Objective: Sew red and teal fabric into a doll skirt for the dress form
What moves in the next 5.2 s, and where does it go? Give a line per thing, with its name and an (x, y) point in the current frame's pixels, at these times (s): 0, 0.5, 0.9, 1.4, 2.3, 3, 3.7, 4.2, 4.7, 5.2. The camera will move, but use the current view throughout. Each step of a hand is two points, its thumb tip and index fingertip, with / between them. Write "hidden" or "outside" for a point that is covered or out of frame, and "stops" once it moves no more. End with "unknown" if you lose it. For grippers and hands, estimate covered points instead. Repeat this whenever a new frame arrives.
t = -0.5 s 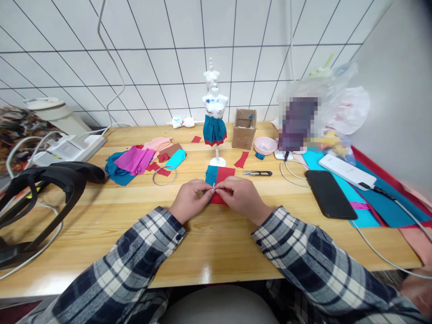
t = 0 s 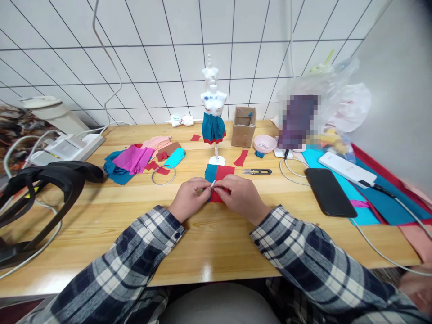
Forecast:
red and teal fabric piece: (219, 181) (219, 181) (219, 181) (219, 181) (219, 181) (219, 181) (219, 181) (218, 184) (213, 194) (213, 195)
sewing needle with thread: (213, 185) (214, 188) (219, 187) (240, 142) (216, 184) (212, 188) (244, 159) hidden hidden hidden
left hand: (211, 188)/(216, 192) (214, 190)/(216, 193) (215, 194)/(219, 196) (216, 196)/(222, 199) (210, 190)/(217, 190) (212, 190)/(216, 191) (218, 175)/(220, 169) (220, 180)/(223, 175) (214, 190)/(212, 170) (217, 192)/(218, 186)
right hand: (216, 188)/(213, 188) (218, 189)/(216, 190) (220, 185)/(224, 185) (240, 139)/(241, 137) (219, 182)/(215, 180) (214, 188)/(211, 187) (244, 158)/(240, 158) (232, 171)/(234, 152) (238, 186)/(226, 161) (238, 184)/(227, 160)

